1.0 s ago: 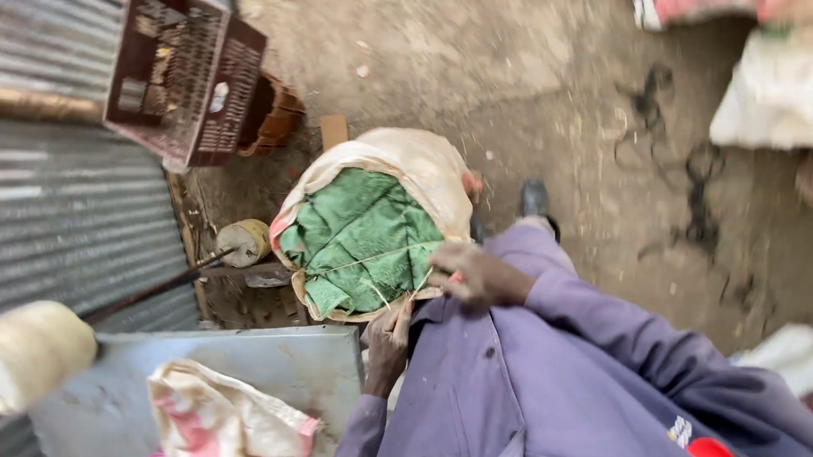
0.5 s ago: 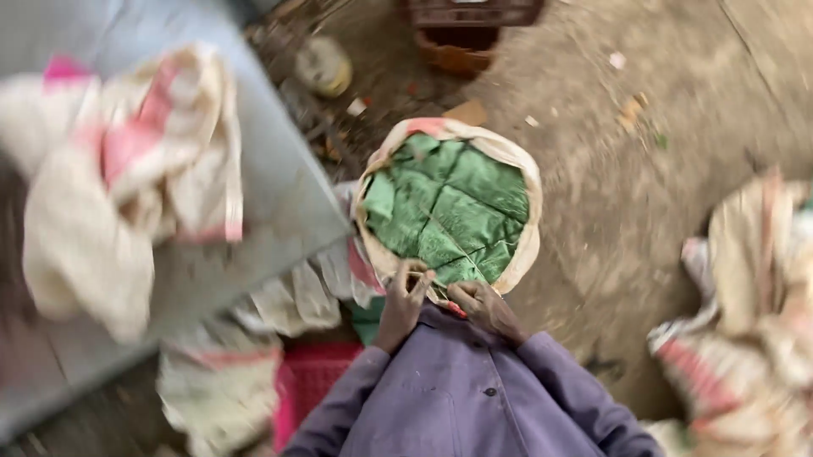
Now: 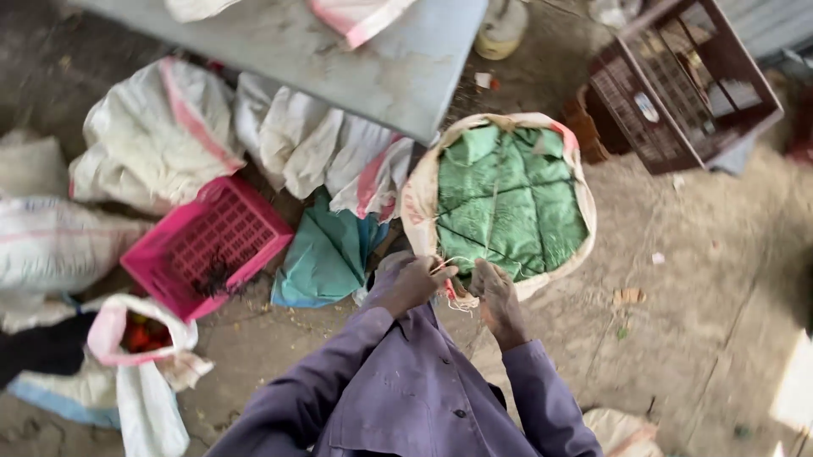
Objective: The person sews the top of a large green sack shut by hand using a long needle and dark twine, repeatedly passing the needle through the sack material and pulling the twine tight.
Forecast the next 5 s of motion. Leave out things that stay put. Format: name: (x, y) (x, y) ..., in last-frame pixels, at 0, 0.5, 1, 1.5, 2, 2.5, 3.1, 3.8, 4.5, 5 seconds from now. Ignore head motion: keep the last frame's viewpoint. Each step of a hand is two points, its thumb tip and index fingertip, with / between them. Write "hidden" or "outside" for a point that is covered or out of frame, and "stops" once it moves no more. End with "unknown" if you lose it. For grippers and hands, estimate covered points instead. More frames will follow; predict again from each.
pale twine: (457, 260) (467, 245) (471, 207) (509, 216) (498, 188) (520, 195) (526, 193) stops
long needle with red end: (450, 288) (467, 286) (496, 244) (535, 187) (528, 168) hidden hidden hidden hidden hidden
left hand: (450, 264)/(441, 268) (466, 272)/(456, 282) (471, 237)/(466, 241) (493, 245)/(493, 249) (494, 215)/(494, 217) (517, 211)/(516, 213) (522, 204)/(519, 208) (524, 203)/(521, 206) (529, 188)/(524, 191) (524, 185)/(519, 194)
right hand: (475, 259)/(486, 278) (474, 232)/(488, 250) (488, 184)/(502, 200) (539, 177)/(533, 190) (521, 176)/(517, 170) (530, 173)/(529, 175) (532, 178)/(536, 178) (539, 180)/(531, 178) (535, 191)/(535, 193) (533, 186)/(532, 182)

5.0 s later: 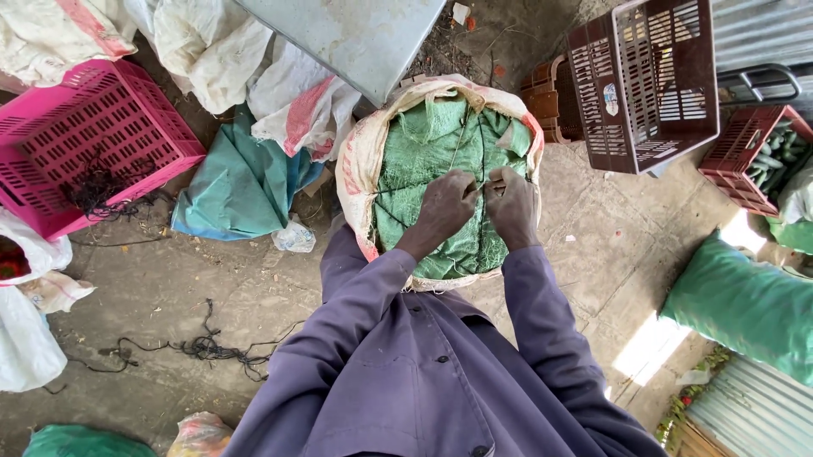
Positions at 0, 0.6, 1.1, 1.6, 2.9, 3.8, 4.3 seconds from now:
pale twine: (480, 188) (477, 187) (480, 184) (476, 202) (480, 230) (450, 197) (453, 189)
left hand: (476, 186)/(469, 195) (477, 185)/(470, 192) (479, 183)/(471, 192) (476, 198)/(467, 204) (478, 239)/(473, 233) (466, 204)/(459, 202) (460, 198)/(455, 198)
right hand: (485, 186)/(484, 180) (477, 186)/(491, 181) (482, 185)/(483, 186) (474, 216)/(476, 227) (488, 264)/(501, 269) (464, 230)/(462, 223) (468, 192)/(470, 191)

